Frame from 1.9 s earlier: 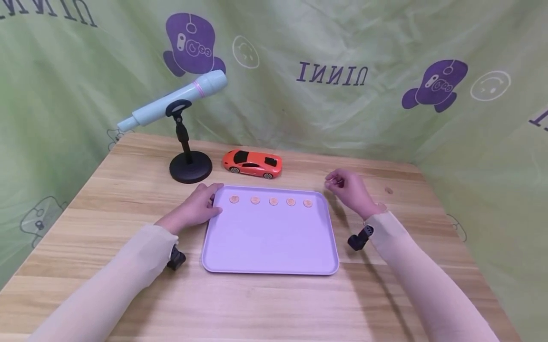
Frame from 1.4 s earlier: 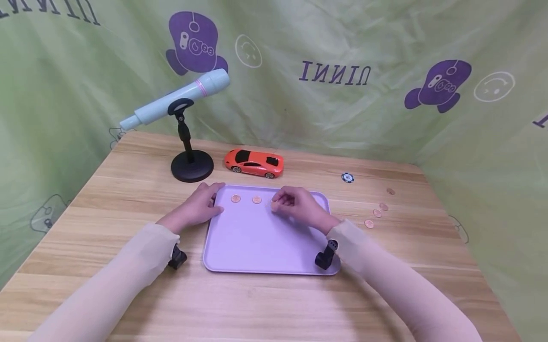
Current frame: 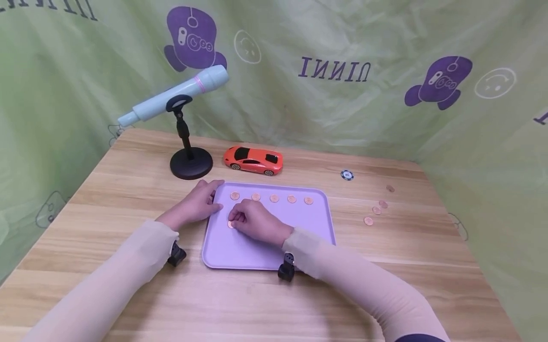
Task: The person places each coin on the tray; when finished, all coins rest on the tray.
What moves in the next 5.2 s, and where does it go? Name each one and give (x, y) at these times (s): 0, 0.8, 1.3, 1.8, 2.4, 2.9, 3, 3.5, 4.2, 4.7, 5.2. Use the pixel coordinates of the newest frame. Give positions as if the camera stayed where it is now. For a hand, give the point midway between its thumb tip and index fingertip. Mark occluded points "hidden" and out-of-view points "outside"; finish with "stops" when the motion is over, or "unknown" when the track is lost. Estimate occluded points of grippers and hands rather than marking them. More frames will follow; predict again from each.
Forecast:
copper coin: (368, 220) (368, 220) (368, 220) (368, 220) (368, 220) (368, 220) (368, 220) (368, 219) (342, 201) (291, 205) (258, 220)
right hand: (230, 224) (254, 215) (308, 205) (354, 211) (366, 222) (368, 221) (368, 221) (365, 220) (343, 202) (291, 208) (258, 222)

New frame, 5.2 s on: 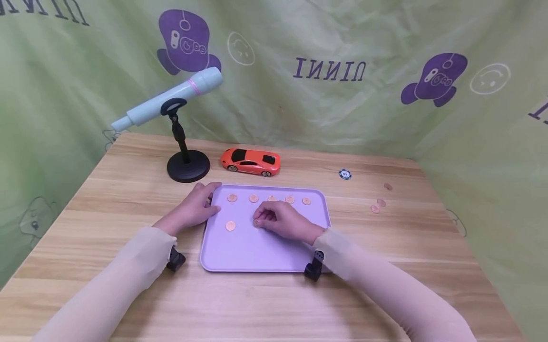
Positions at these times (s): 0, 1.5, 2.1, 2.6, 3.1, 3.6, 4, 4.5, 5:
copper coin: (375, 209) (375, 209) (375, 209) (375, 209) (375, 209) (373, 207) (375, 209) (357, 202) (317, 203)
right hand: (255, 224) (259, 221) (312, 198) (358, 204) (372, 207) (372, 209) (372, 209) (356, 203) (316, 205)

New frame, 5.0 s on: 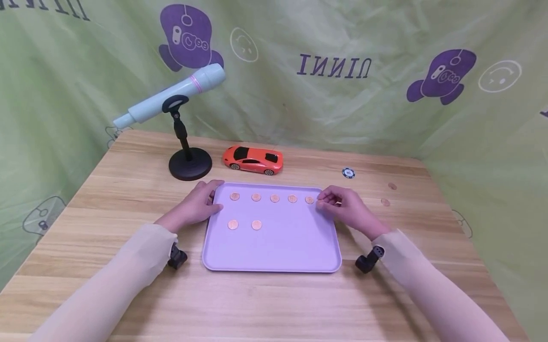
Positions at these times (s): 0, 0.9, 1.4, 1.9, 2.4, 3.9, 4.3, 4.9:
copper coin: (320, 202) (276, 220) (275, 225) stops
right hand: (319, 205) (275, 223) (273, 225) (274, 226) (274, 227) (384, 196) (385, 201) (385, 195)

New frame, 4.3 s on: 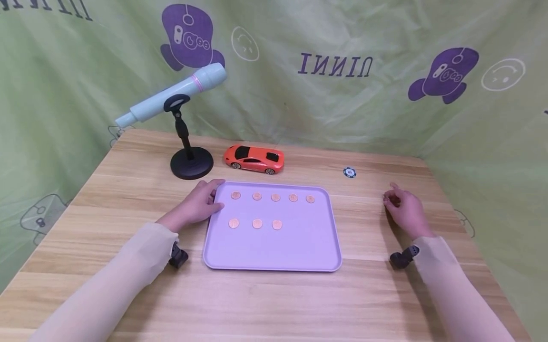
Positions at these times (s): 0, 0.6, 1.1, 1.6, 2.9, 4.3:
copper coin: (386, 201) (386, 199) (389, 200) (367, 193) (295, 224) (295, 226)
right hand: (387, 200) (386, 195) (390, 193) (367, 197) (295, 225) (297, 226)

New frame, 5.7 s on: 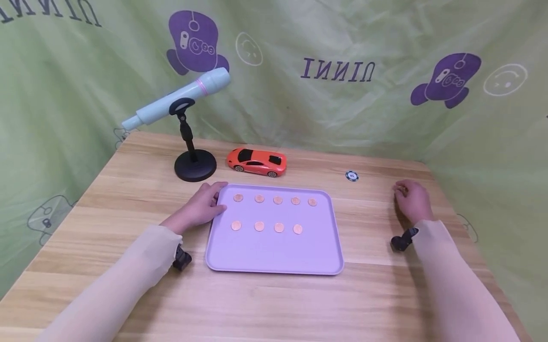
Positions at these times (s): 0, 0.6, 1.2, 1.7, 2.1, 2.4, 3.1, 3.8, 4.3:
copper coin: (396, 189) (397, 191) (397, 194) (395, 195) (387, 197) (377, 197) (340, 204) (318, 229) (315, 229)
right hand: (399, 188) (396, 189) (401, 192) (395, 194) (389, 195) (378, 195) (342, 205) (319, 230) (319, 231)

